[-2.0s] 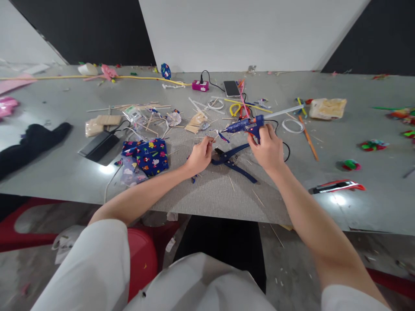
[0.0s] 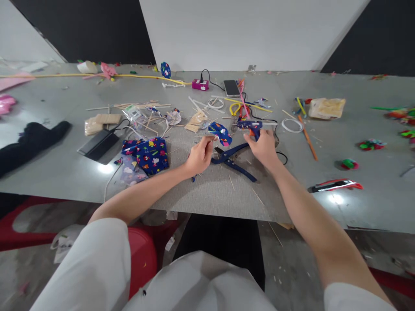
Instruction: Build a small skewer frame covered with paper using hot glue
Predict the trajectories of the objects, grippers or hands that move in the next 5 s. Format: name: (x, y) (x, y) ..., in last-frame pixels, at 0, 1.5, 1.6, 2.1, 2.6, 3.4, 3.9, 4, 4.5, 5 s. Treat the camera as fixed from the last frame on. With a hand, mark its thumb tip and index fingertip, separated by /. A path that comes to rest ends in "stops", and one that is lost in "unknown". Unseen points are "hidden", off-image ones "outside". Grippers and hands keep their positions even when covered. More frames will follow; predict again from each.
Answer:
small patterned umbrella on a skewer: (219, 134) (223, 143) stops
left hand: (212, 144)/(215, 140) (215, 150)/(218, 147) (215, 150)/(218, 146) (215, 150)/(218, 148) (215, 151)/(218, 148) (216, 152)/(218, 151) (217, 153)/(217, 154) (217, 152)/(216, 155) (217, 152)/(218, 154) (217, 153)/(221, 152)
right hand: (244, 134)/(255, 133) (233, 145)/(234, 146) (233, 145)/(233, 146) (235, 145)/(234, 147) (235, 144)/(235, 147) (235, 145)/(235, 148) (235, 145)/(234, 147) (235, 145)/(234, 147) (235, 145)/(236, 149) (234, 144)/(238, 149)

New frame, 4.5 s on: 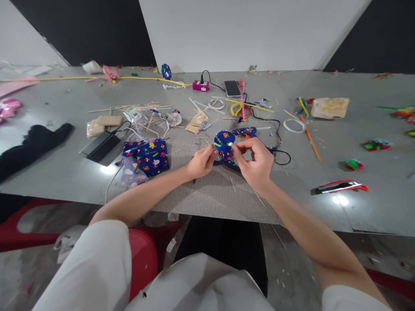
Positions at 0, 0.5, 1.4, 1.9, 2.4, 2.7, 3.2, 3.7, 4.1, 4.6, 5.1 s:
small patterned umbrella on a skewer: (224, 145) (225, 145) (225, 146) (224, 143) (213, 130) (212, 130) (216, 135) (208, 138) (207, 137) (208, 140) (213, 150)
dark blue cutting pliers: (228, 164) (228, 164) (228, 164) (228, 164) (228, 164) (228, 164) (228, 164) (225, 157) (230, 157) (233, 148) (229, 146)
left hand: (217, 154)/(218, 156) (217, 154)/(221, 153) (216, 154)/(219, 153) (214, 149)/(216, 151) (210, 140)/(209, 138) (211, 141)/(210, 141) (214, 142)/(214, 142) (203, 135)/(206, 139) (200, 132)/(204, 138) (200, 133)/(204, 139) (205, 145)/(209, 149)
right hand: (235, 147)/(236, 150) (234, 146)/(238, 150) (234, 145)/(238, 150) (235, 146)/(239, 151) (235, 149)/(241, 161) (231, 151)/(241, 163) (229, 151)/(238, 162) (226, 162)/(235, 157) (232, 165)/(230, 156) (233, 160)/(230, 155) (224, 164)/(223, 163)

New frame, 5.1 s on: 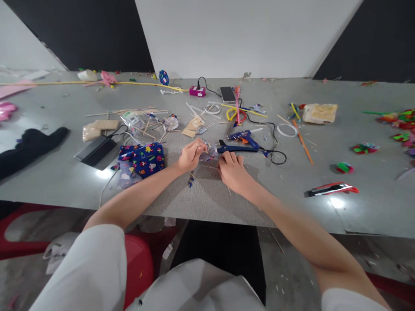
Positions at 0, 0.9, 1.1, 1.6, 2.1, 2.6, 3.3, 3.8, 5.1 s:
left hand: (200, 148)/(205, 153) (208, 144)/(207, 151) stops
right hand: (220, 167)/(219, 166) (231, 153)/(228, 155) (230, 151)/(229, 154) (220, 156)/(217, 157) (216, 156)/(213, 157) (216, 156)/(213, 157) (216, 157)/(213, 157) (218, 158)/(216, 156) (219, 168)/(223, 168)

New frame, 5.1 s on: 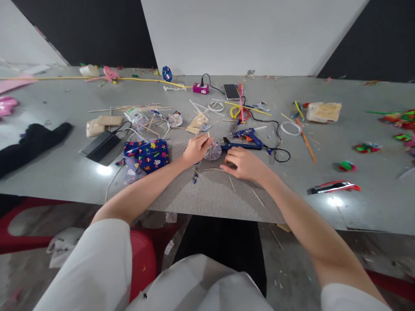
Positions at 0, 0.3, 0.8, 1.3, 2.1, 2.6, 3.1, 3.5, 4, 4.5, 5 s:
blue hot glue gun: (246, 134) (245, 133) (248, 133) (245, 126) (231, 137) (230, 139) (229, 139) (229, 138) (236, 134) (250, 133) (248, 136)
right hand: (224, 165)/(228, 165) (247, 141)/(249, 137) (253, 133)/(255, 137) (245, 135)/(249, 132) (236, 146)/(236, 139) (235, 146)/(234, 140) (235, 146)/(235, 140) (235, 146)/(234, 140) (239, 143)/(243, 135) (250, 140)/(256, 137) (234, 147)/(236, 148)

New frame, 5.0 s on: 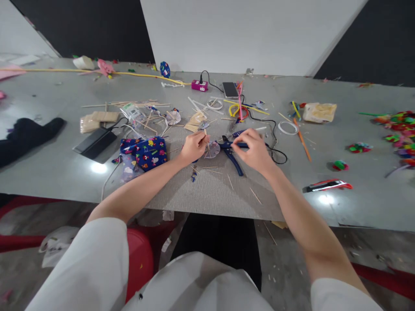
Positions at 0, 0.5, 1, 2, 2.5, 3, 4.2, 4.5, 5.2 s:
short thin skewer piece: (215, 171) (211, 171) (211, 170) (211, 164) stops
right hand: (233, 145)/(234, 146) (213, 171)/(216, 172) (213, 171)/(216, 171) (219, 152)/(216, 155) (217, 154)/(215, 155) (215, 154)/(215, 158) (218, 159)/(218, 160) (217, 159)/(218, 162) (214, 164)/(214, 160)

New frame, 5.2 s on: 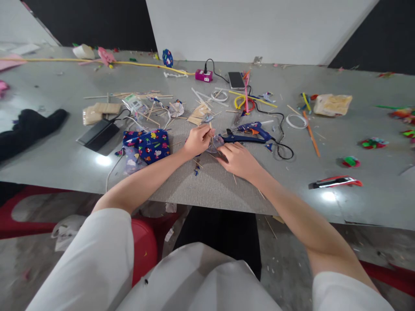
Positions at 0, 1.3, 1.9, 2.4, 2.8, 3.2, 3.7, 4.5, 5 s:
blue hot glue gun: (252, 128) (242, 125) (233, 130) (232, 130) (233, 130) (233, 130) (234, 131) stops
right hand: (218, 158)/(218, 154) (239, 135)/(246, 131) (237, 138)/(240, 131) (238, 138)/(239, 130) (238, 138)/(238, 131) (239, 138)/(239, 131) (240, 138)/(240, 133) (242, 139)/(241, 135) (244, 140)/(242, 135)

